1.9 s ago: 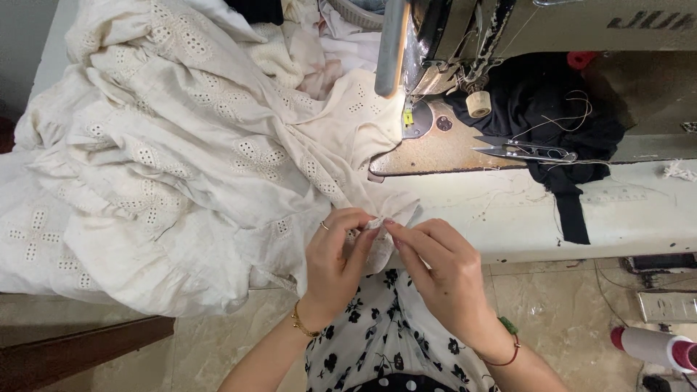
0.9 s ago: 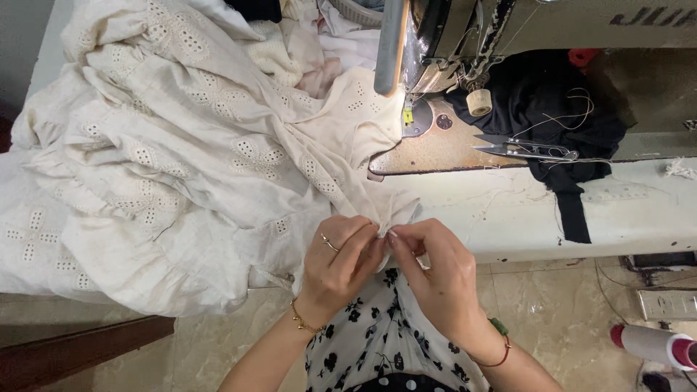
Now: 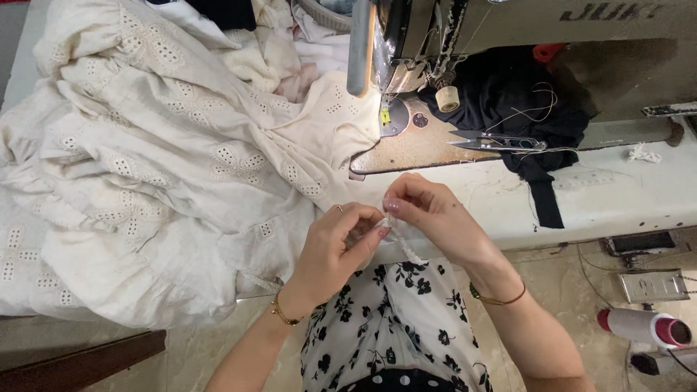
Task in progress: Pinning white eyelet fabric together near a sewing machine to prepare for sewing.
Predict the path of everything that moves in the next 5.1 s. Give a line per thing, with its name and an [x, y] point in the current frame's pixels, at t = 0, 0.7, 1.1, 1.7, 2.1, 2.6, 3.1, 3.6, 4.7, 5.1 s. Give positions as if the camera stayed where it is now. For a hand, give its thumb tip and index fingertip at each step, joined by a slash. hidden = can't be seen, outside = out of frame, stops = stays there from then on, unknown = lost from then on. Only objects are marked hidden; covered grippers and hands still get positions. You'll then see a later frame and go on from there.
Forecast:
white eyelet garment with braided strap: [180, 167] [186, 170] [194, 168] [197, 169] [198, 168] [191, 164] [187, 163] [188, 165] [188, 165] [192, 159]
sewing needle with thread: [387, 210] [667, 145] [400, 224] [400, 218] [401, 214] [401, 208] [409, 214] hidden hidden [393, 207]
left hand: [382, 233]/[379, 220] [378, 221]/[377, 218] [388, 226]/[385, 224] [376, 218]/[378, 221] [383, 214]/[385, 213] [393, 206]/[394, 196] [386, 194]/[387, 197] [375, 193]/[380, 199] [384, 215]/[385, 214] [382, 216]/[388, 215]
right hand: [390, 206]/[387, 210] [643, 163]/[631, 169] [408, 225]/[405, 224] outside [615, 202]/[622, 188] [406, 217]/[405, 212] [415, 221]/[419, 211] [395, 231]/[392, 238] [416, 225]/[418, 210] [403, 218]/[402, 207]

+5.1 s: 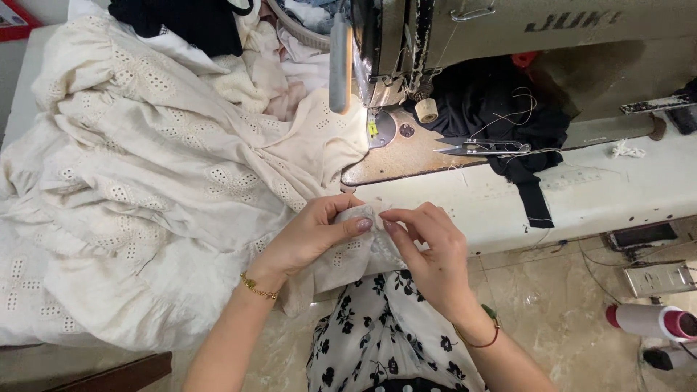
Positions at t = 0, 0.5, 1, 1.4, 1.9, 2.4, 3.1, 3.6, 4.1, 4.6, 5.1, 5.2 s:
white eyelet garment with braided strap: [178, 180] [179, 175] [179, 163] [195, 145] [190, 157] [191, 153] [191, 151] [194, 151] [193, 150] [194, 151] [191, 148] [195, 145]
metal thread snips: [484, 147] [484, 147] [484, 147] [492, 135] [518, 115] [410, 164] [402, 160] [400, 161] [406, 162] [453, 136] stops
sewing needle with thread: [379, 215] [385, 204] hidden hidden hidden hidden hidden hidden hidden hidden [386, 149] [388, 149]
left hand: [368, 224]/[376, 223] [368, 209]/[376, 206] [354, 152]/[368, 158] [360, 149]/[374, 155] [360, 150]/[381, 155] [357, 146]/[379, 152] [359, 149]/[383, 151] [360, 149]/[385, 151] [361, 147]/[385, 151] [364, 149]/[376, 153] [377, 163]/[377, 163] [381, 164]/[381, 163]
right hand: [389, 225]/[387, 214] [395, 213]/[394, 198] [458, 148]/[452, 129] [506, 135]/[510, 131] [516, 117]/[520, 112] [383, 170]/[393, 157] [379, 163]/[391, 164] [382, 164]/[397, 166] [389, 160]/[400, 161] [400, 144]/[403, 124] [387, 153]/[388, 155] [391, 153]/[390, 155]

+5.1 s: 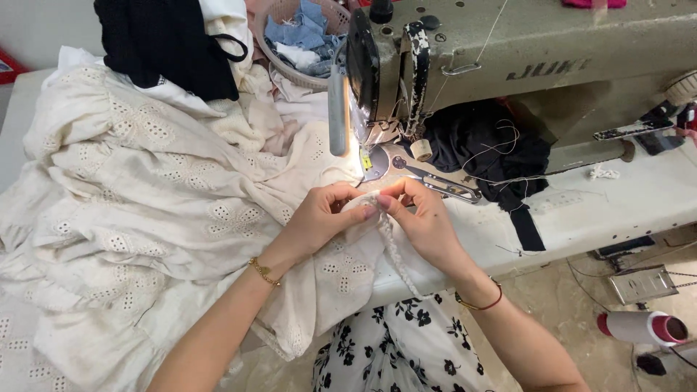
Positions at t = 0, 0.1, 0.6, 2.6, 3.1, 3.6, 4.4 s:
white eyelet garment with braided strap: [180, 216] [183, 213] [179, 218] [213, 247] [187, 247] [153, 247] [185, 208]
sewing needle with thread: [378, 197] [380, 197] [384, 199] hidden [623, 103] [561, 130] [403, 198]
left hand: [371, 213]/[370, 211] [375, 214]/[374, 211] [378, 210]/[380, 213] [199, 177]/[204, 163] unknown

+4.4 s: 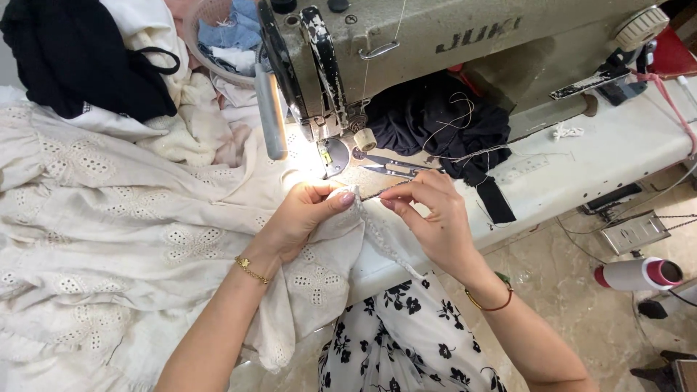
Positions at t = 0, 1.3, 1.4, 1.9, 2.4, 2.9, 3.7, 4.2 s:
left hand: [349, 198]/[359, 200] [346, 198]/[359, 201] [346, 198]/[359, 202] [350, 201]/[362, 205] [354, 205]/[365, 204] [360, 210]/[365, 208] [361, 217]/[364, 220] [360, 215]/[362, 218]
right hand: [389, 204]/[387, 198] [385, 204]/[380, 196] [385, 204]/[379, 195] [376, 207]/[375, 198] [374, 206]/[373, 199] [373, 209]/[370, 202] [375, 212]/[371, 208] [373, 212]/[368, 209]

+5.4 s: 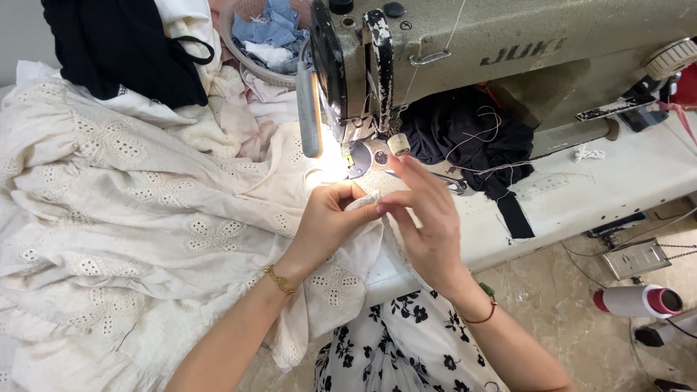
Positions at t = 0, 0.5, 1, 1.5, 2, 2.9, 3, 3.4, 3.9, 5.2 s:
sewing needle with thread: [379, 200] [383, 203] [386, 206] [605, 169] [398, 200] [432, 195] [403, 202] [386, 204] stops
left hand: [380, 208]/[373, 214] [373, 197]/[374, 196] [375, 200]/[374, 197] [372, 197]/[368, 203] [374, 200]/[373, 202] [377, 204]/[379, 210] [377, 204]/[377, 212] [376, 205]/[378, 209] [378, 207]/[377, 209] [377, 208]/[378, 197]
right hand: [391, 204]/[392, 196] outside [400, 215]/[400, 195] [614, 169]/[621, 167] [407, 204]/[406, 201] [449, 202]/[443, 193] [421, 210]/[416, 202] [401, 214]/[397, 205] [399, 213]/[395, 204] [397, 208]/[398, 202]

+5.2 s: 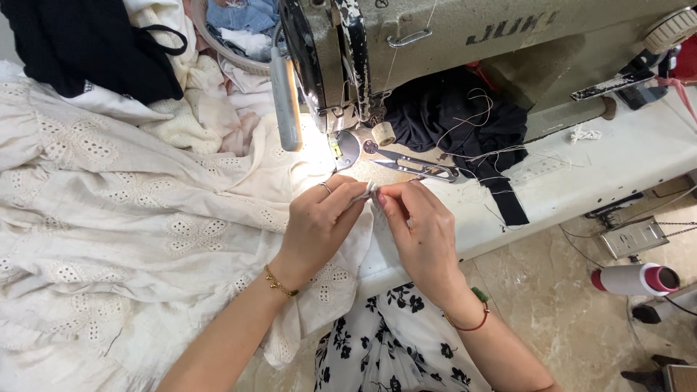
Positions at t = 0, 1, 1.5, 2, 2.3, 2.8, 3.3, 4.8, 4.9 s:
sewing needle with thread: [374, 192] [384, 197] [389, 199] [400, 183] [399, 195] [392, 212] [392, 221] [385, 211] [408, 193]
left hand: [364, 199]/[364, 187] [368, 202]/[374, 191] [380, 220]/[385, 211] [377, 218]/[386, 209] [374, 217]/[381, 209] [380, 232]/[385, 223] [378, 241]/[383, 233] [367, 216]/[375, 210] [367, 215]/[375, 209]
right hand: [384, 198]/[385, 192] [400, 214]/[400, 200] [396, 198]/[387, 198] [406, 179]/[398, 190] [410, 189]/[394, 193] [398, 207]/[389, 207] [401, 218]/[393, 223] [395, 206]/[391, 205] [414, 194]/[411, 196]

